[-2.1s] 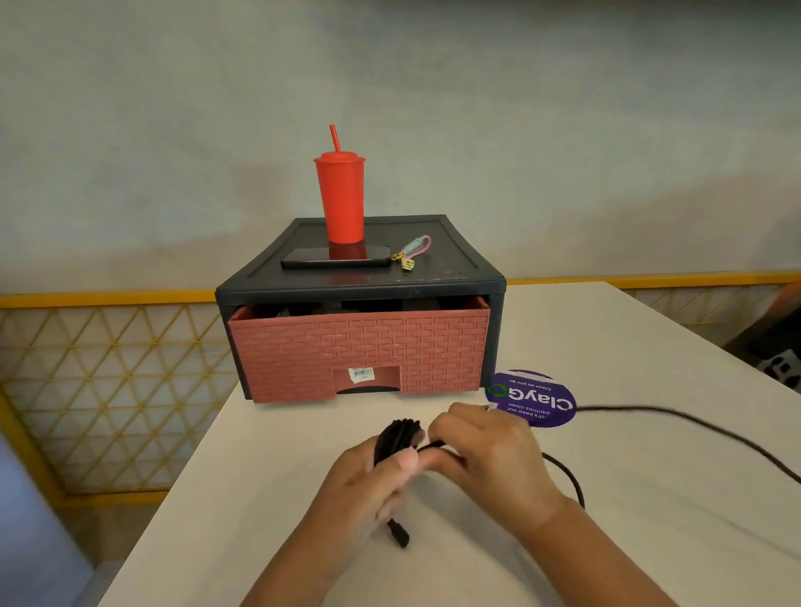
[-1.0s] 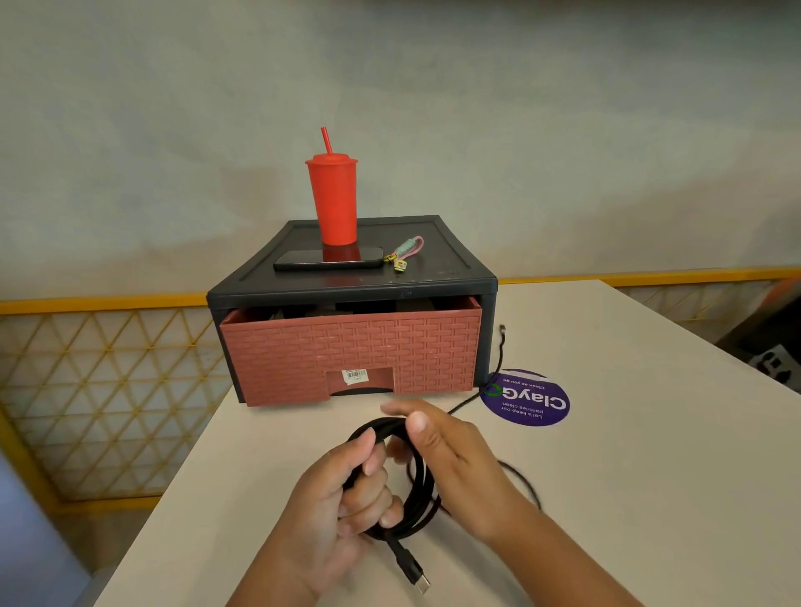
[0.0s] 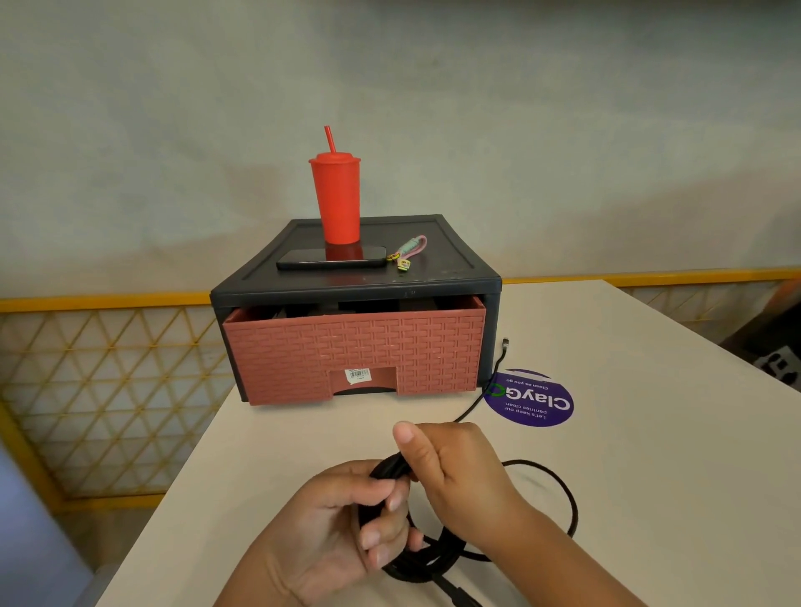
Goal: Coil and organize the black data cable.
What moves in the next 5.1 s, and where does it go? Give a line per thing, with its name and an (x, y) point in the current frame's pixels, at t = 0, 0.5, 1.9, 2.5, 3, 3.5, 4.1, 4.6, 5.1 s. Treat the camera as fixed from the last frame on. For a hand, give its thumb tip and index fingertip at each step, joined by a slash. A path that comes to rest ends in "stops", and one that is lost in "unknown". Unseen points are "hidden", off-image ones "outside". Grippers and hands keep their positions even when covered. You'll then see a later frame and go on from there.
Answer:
black data cable: (411, 519) (375, 447) (363, 432) (398, 451) (376, 441) (330, 421) (320, 407) (346, 423) (377, 444)
left hand: (401, 468)/(408, 493) (335, 395)/(363, 426) (414, 468)/(411, 440) (424, 447)/(414, 470) (334, 394)/(356, 432) (282, 396)/(326, 381) (357, 423)/(353, 395) (388, 441)/(387, 432) (396, 458)/(397, 445)
right hand: (405, 422)/(416, 479) (439, 404)/(444, 446) (433, 510)/(391, 487) (457, 410)/(460, 397) (413, 409)/(410, 452) (393, 430)/(373, 443) (357, 535)/(343, 508) (392, 479)/(375, 493) (412, 433)/(412, 441)

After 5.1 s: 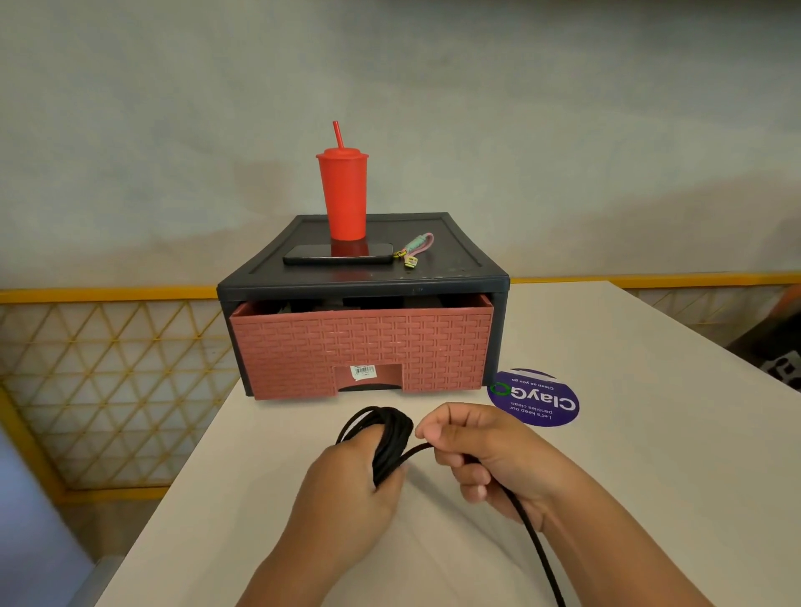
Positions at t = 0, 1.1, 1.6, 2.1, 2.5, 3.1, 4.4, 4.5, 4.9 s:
black data cable: (384, 441) (368, 453) (400, 474) (405, 480) (388, 463) (319, 429) (380, 432) (382, 433) (367, 426)
left hand: (403, 455)/(404, 442) (330, 377)/(348, 429) (371, 398)/(376, 451) (382, 413)/(388, 461) (362, 405)/(372, 445) (283, 379)/(298, 417) (330, 387)/(356, 411) (334, 385)/(359, 411) (310, 390)/(365, 384)
right hand: (420, 430)/(420, 438) (527, 414)/(516, 402) (447, 407)/(436, 409) (407, 440)/(388, 449) (388, 500)/(366, 443) (484, 414)/(475, 426) (433, 433)/(429, 425) (438, 431)/(435, 423) (411, 444)/(403, 439)

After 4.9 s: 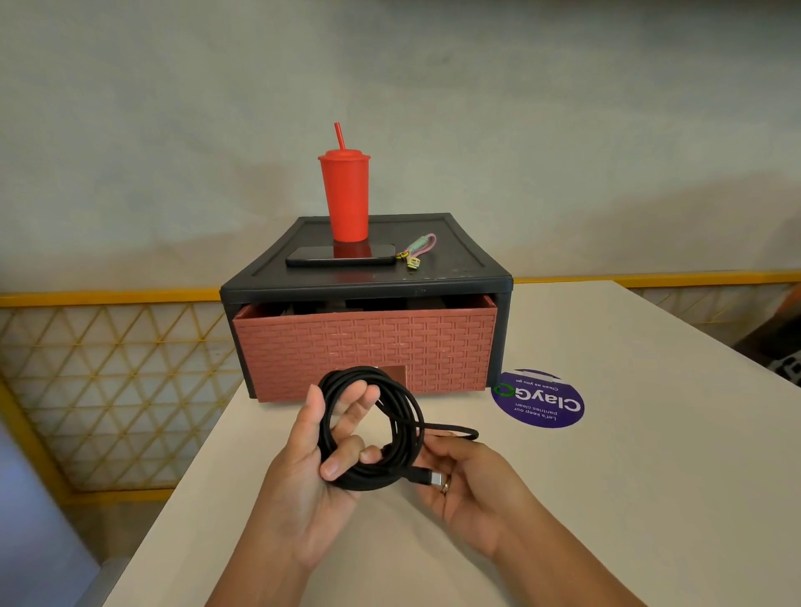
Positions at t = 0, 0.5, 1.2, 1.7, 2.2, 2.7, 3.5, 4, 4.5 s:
black data cable: (372, 428) (382, 433) (382, 430) (379, 431) (378, 434) (392, 447) (332, 431) (349, 429) (425, 482)
left hand: (315, 393)/(369, 386) (333, 396)/(382, 387) (328, 388)/(384, 388) (324, 401)/(377, 386) (331, 394)/(378, 393) (354, 404)/(399, 406) (291, 385)/(326, 385) (359, 416)/(384, 407) (394, 429)/(432, 485)
right hand: (416, 446)/(408, 441) (403, 462)/(397, 449) (421, 445)/(392, 457) (411, 474)/(396, 419) (398, 461)/(379, 436) (382, 465)/(374, 463) (374, 522)/(388, 518) (369, 526)/(386, 515) (413, 423)/(431, 436)

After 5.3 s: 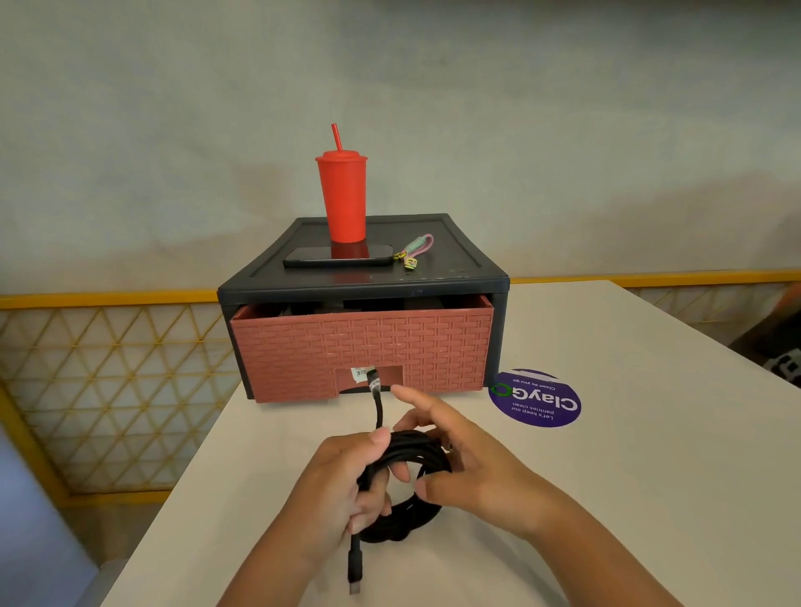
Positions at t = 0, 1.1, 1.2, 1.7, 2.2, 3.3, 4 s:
black data cable: (400, 484) (395, 474) (395, 473) (400, 472) (401, 476) (582, 423) (583, 423)
left hand: (385, 430)/(408, 484) (374, 411)/(398, 435) (368, 412)/(396, 433) (369, 422)/(402, 438) (370, 433)/(387, 454) (435, 492)/(427, 445) (435, 494)/(429, 444)
right hand: (411, 485)/(383, 391) (399, 479)/(386, 417) (398, 469)/(390, 413) (410, 431)/(403, 408) (401, 445)/(405, 399) (606, 401)/(600, 395) (607, 418)/(607, 399)

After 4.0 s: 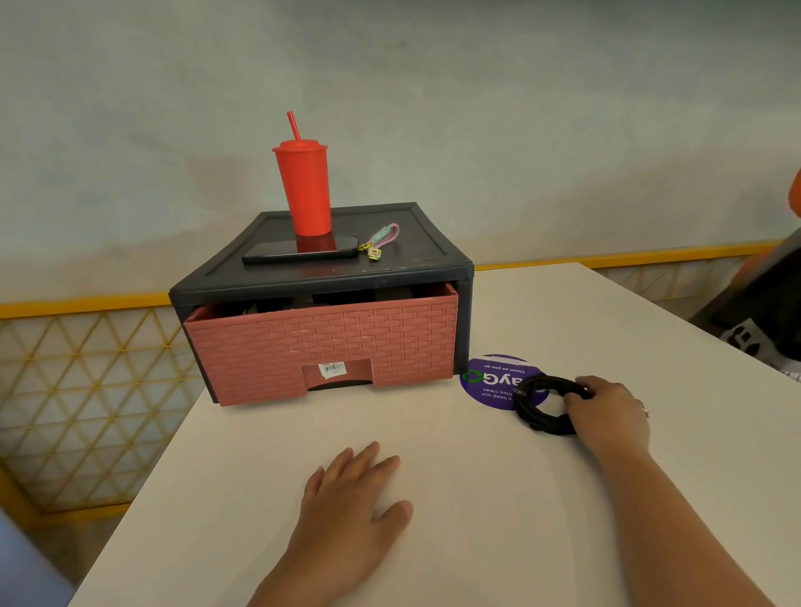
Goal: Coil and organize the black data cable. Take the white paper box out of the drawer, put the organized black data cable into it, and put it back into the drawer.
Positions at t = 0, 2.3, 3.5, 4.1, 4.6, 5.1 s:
red-brown plastic drawer: (325, 345) (318, 370) (296, 445) stops
white paper box with flap lid: hidden (275, 334) (285, 377) (334, 329) (507, 538) (428, 581)
left hand: (405, 486)/(399, 436) (304, 380)/(330, 385) (307, 411)/(279, 411) (328, 343)/(317, 335) outside/(376, 456) outside/(309, 457)
right hand: (573, 397)/(574, 378) (442, 270)/(445, 265) (440, 280)/(436, 259) (455, 227)/(442, 242) (642, 541)/(559, 399) (595, 394)/(581, 398)

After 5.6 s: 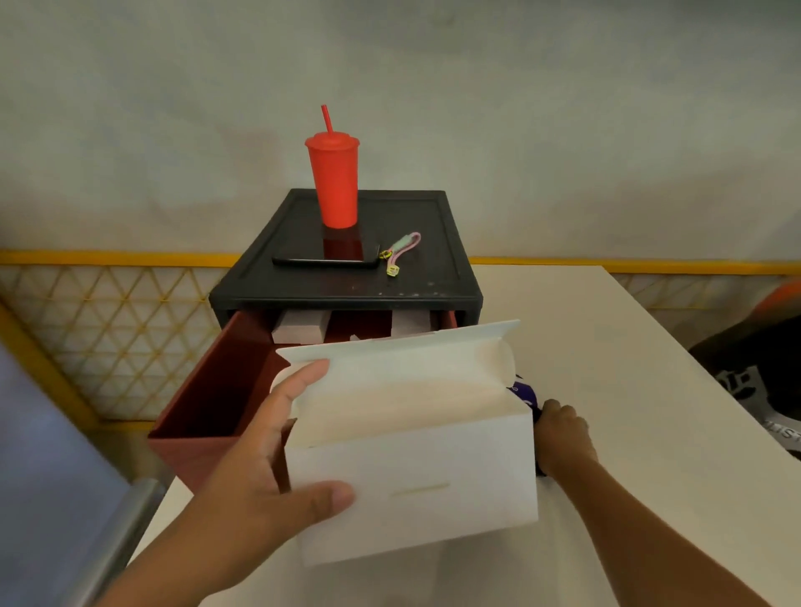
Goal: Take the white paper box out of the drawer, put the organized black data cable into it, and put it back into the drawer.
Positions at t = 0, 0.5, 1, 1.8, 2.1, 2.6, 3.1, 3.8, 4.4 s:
black data cable: (538, 438) (588, 367) (461, 397) (435, 417) (428, 523) (436, 536) hidden hidden hidden
white paper box with flap lid: (411, 457) (414, 405) (456, 459) (428, 486) (414, 535) (417, 554) (425, 551) (414, 554) (426, 568)
left hand: (364, 539)/(327, 372) (372, 437)/(347, 296) (402, 486)/(369, 313) (377, 494)/(351, 349) (348, 577)/(357, 434) (353, 575)/(339, 484) (357, 559)/(334, 482) (378, 578)/(361, 490) (374, 592)/(369, 529)
right hand: (542, 431)/(545, 416) (628, 324)/(621, 306) (508, 341)/(498, 321) (457, 396)/(458, 372) (461, 499)/(466, 505) (503, 520)/(485, 502) (485, 541)/(490, 479) (438, 539)/(467, 478) (482, 578)/(473, 536)

